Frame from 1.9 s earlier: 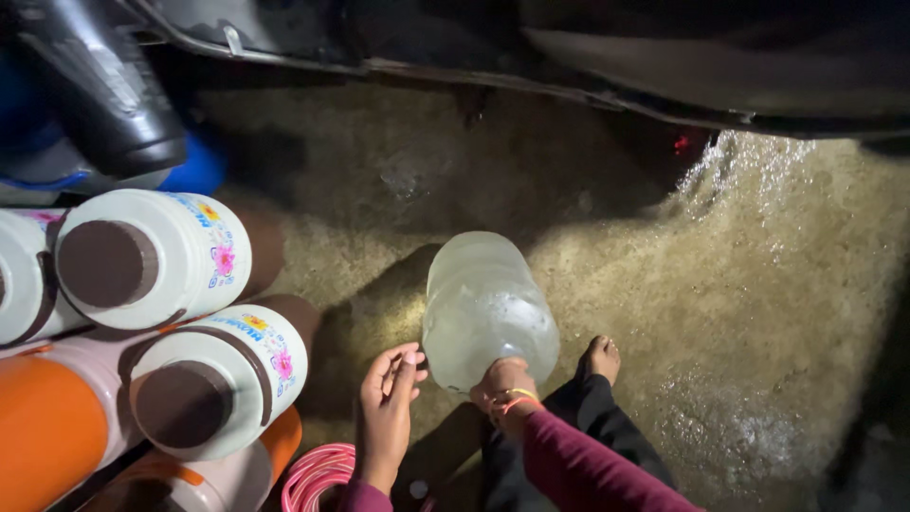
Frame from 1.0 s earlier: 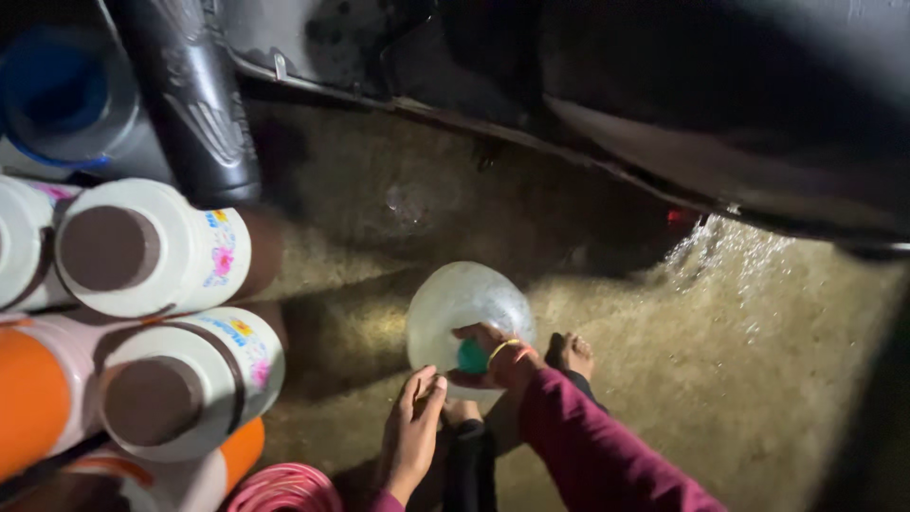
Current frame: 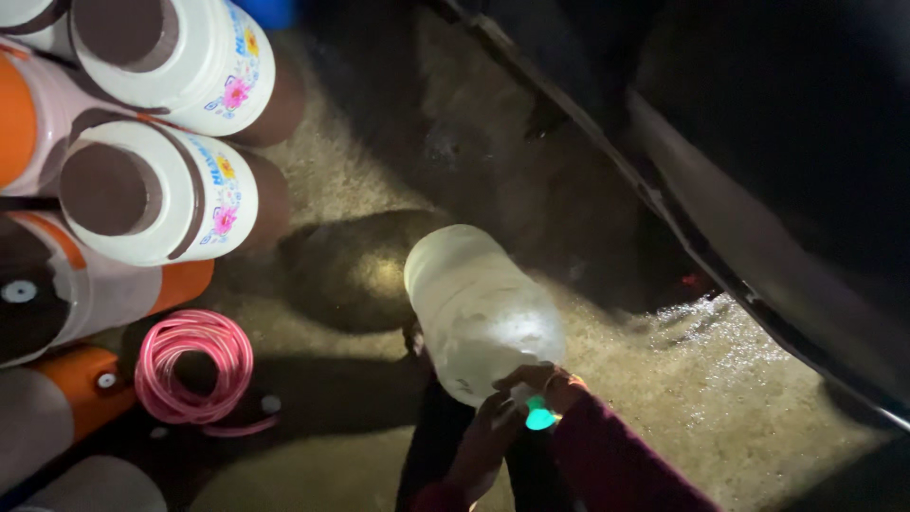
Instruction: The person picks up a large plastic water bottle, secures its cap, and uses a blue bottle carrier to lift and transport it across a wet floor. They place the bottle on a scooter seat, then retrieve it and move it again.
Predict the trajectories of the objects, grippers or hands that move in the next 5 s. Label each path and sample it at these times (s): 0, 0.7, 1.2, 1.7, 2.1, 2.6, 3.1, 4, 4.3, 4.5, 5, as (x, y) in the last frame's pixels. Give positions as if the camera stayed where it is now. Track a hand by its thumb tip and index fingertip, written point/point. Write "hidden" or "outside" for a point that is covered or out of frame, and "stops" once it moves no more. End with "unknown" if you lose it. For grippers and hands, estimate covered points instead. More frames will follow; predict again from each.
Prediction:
large cloudy plastic water bottle with green cap: (481, 316) (463, 299) (467, 292) (526, 213) (546, 67) outside outside outside outside outside outside
left hand: (516, 412)/(514, 392) (426, 376)/(427, 361) (435, 343)/(424, 335) (494, 236)/(463, 231) (570, 144)/(503, 140) (569, 64)/(496, 32) outside outside outside outside (445, 22)/(449, 44)
right hand: (511, 420)/(513, 390) (474, 368)/(479, 342) (489, 345)/(491, 317) (499, 238)/(499, 211) (541, 143)/(535, 116) (570, 33)/(560, 11) outside outside (576, 11)/outside outside (486, 61)/(579, 21)

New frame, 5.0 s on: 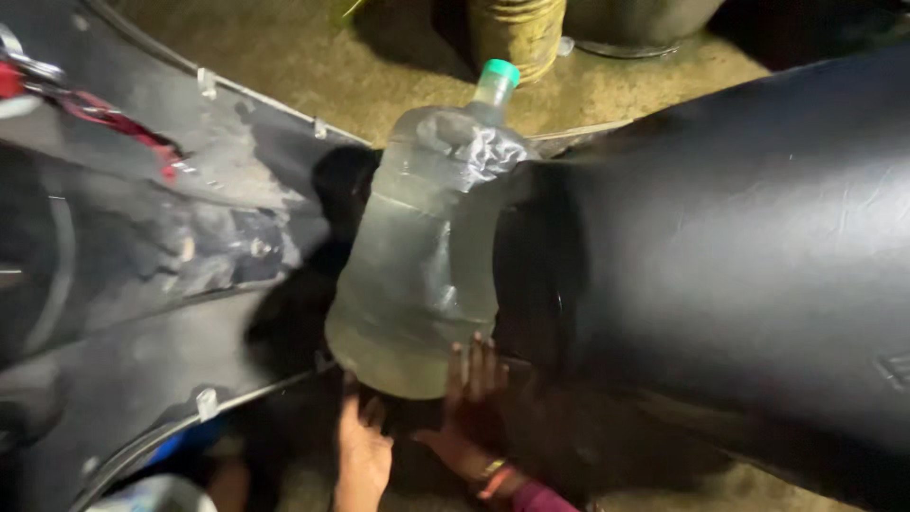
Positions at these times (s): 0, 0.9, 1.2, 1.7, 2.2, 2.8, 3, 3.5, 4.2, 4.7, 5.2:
left hand: (351, 383)/(368, 377) (348, 339)/(364, 330) (418, 366)/(402, 349) unknown
right hand: (405, 417)/(460, 343) (437, 383)/(430, 307) (454, 426)/(466, 348) outside unknown

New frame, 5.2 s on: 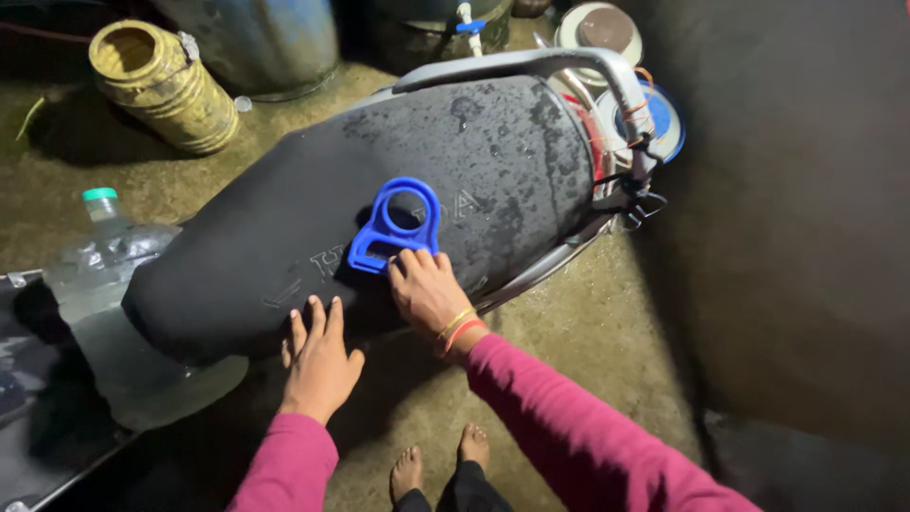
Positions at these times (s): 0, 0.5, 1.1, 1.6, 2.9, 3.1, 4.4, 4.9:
blue plastic bottle carrier handle: (397, 230) (437, 287) outside outside outside outside outside outside
left hand: (359, 354)/(335, 301) (373, 305)/(396, 317) (644, 480)/(654, 468) outside outside outside outside outside
right hand: (400, 288)/(396, 267) (472, 361)/(451, 331) outside outside outside outside outside outside

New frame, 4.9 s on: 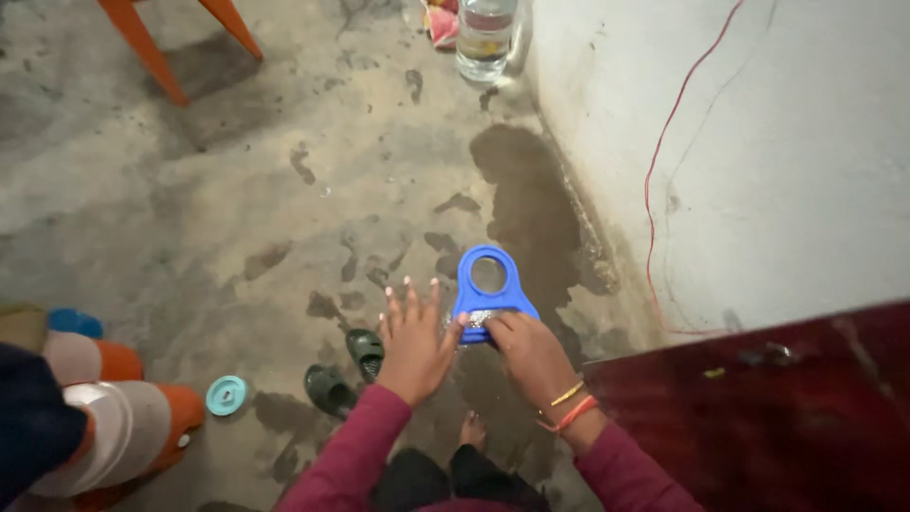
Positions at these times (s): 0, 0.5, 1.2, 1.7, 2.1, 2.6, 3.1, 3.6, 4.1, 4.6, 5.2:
blue plastic bottle carrier handle: (491, 296) (446, 154) (434, 45) outside outside outside (472, 7) (469, 22) (468, 10) (452, 19) (395, 56)
large clear plastic water bottle with green cap: (485, 34) (485, 34) (485, 34) (485, 34) (485, 34) (485, 34) (485, 34) (485, 34) (480, 28) (465, 35) (407, 75)
left hand: (463, 326)/(433, 287) (426, 161)/(430, 161) (418, 47)/(421, 52) outside outside outside outside outside/(466, 7) outside/(462, 7) outside/(462, 15) (401, 43)/(408, 64)
right hand: (499, 345)/(486, 328) (444, 172)/(436, 164) (419, 61)/(418, 60) outside outside outside outside/(453, 5) (447, 8)/(450, 17) (442, 2)/(447, 9) (431, 9)/(433, 16) (388, 34)/(388, 42)

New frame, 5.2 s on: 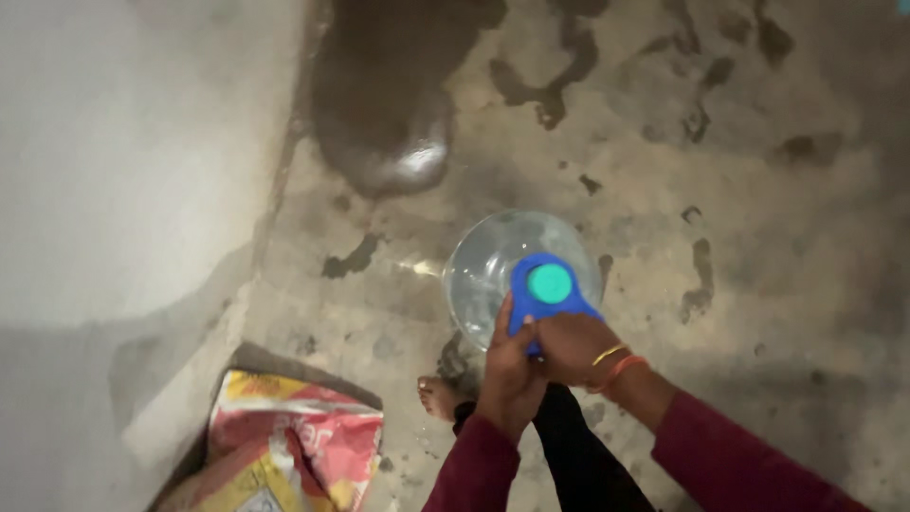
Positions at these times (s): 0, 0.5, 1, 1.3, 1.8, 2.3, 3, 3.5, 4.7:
blue plastic bottle carrier handle: (549, 304) (642, 316) (614, 322) (603, 317) (568, 298) (574, 300) (739, 149) (687, 96) (706, 102)
large clear plastic water bottle with green cap: (520, 280) (633, 273) (619, 280) (609, 278) (591, 276) (595, 277) (735, 140) (690, 97) (713, 94)
left hand: (531, 321)/(519, 289) (615, 330)/(610, 294) (586, 323)/(587, 331) (581, 320)/(583, 326) (563, 276)/(548, 281) (575, 286)/(564, 301) (762, 127)/(743, 144) (686, 67)/(672, 93) outside
right hand: (538, 364)/(541, 352) (608, 354)/(614, 338) (579, 355)/(586, 345) (559, 340)/(567, 338) (518, 287)/(523, 293) (520, 286)/(522, 289) (671, 152)/(666, 160) (625, 94)/(628, 102) (674, 96)/(670, 97)

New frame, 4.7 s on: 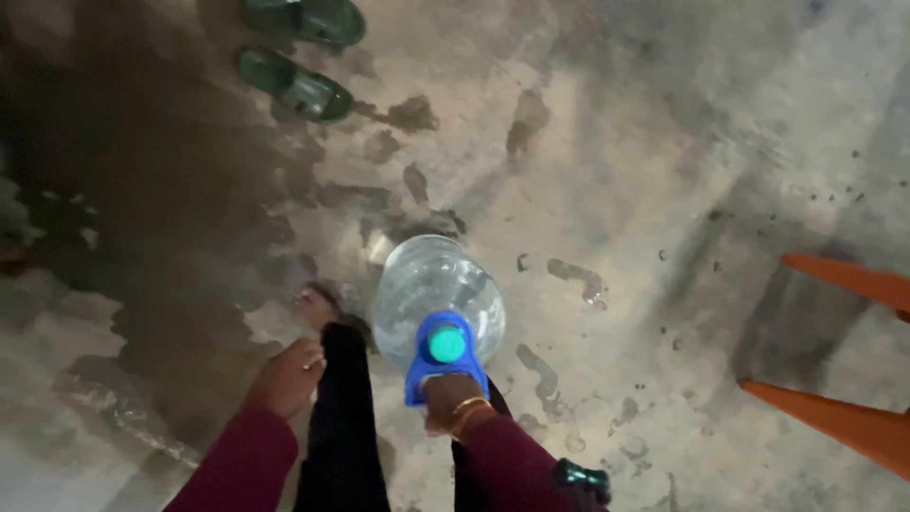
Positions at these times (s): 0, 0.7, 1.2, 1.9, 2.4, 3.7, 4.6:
blue plastic bottle carrier handle: (445, 363) (413, 255) (315, 203) (258, 240) (248, 242) (186, 183) (441, 233)
large clear plastic water bottle with green cap: (438, 306) (397, 247) (291, 182) (273, 200) (269, 201) (249, 188) (182, 169)
left hand: (329, 352)/(327, 341) (220, 342)/(216, 330) (219, 332)/(217, 321) (225, 246)/(239, 261) (221, 233)/(226, 242) (155, 148)/(171, 159) outside/(219, 0)
right hand: (431, 423)/(429, 407) (406, 294)/(404, 294) (306, 251)/(307, 250) (233, 292)/(238, 291) (213, 277)/(220, 273) (134, 134)/(144, 139) (297, 263)/(329, 292)

